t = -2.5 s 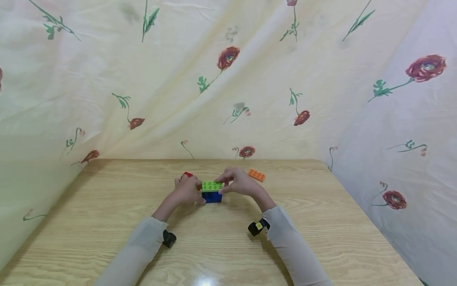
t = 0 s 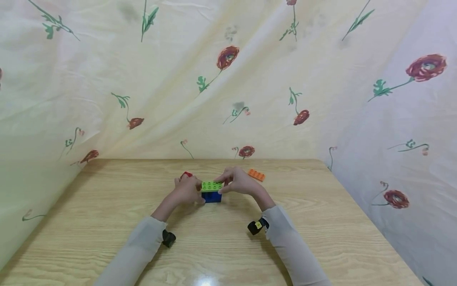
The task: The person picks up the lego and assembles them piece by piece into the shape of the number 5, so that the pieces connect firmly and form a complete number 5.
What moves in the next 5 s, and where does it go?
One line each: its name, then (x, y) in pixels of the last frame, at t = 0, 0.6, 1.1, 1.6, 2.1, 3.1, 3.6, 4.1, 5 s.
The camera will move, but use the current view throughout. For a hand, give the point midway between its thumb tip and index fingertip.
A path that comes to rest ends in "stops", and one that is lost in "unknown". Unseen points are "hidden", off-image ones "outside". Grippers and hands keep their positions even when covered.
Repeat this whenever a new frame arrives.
red square lego brick: (187, 175) (187, 175) (187, 175) (187, 178) (186, 180) (185, 182) (187, 179) (193, 173) (205, 176)
left hand: (211, 196) (204, 181) (196, 173) (195, 177) (194, 179) (193, 184) (194, 182) (200, 176) (211, 179)

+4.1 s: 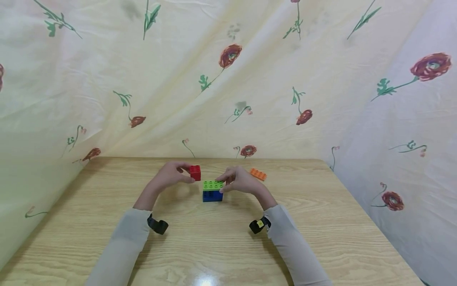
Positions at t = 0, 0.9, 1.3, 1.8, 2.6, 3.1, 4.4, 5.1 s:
red square lego brick: (195, 172) (207, 175) (208, 177) stops
left hand: (202, 175) (212, 178) (214, 179) stops

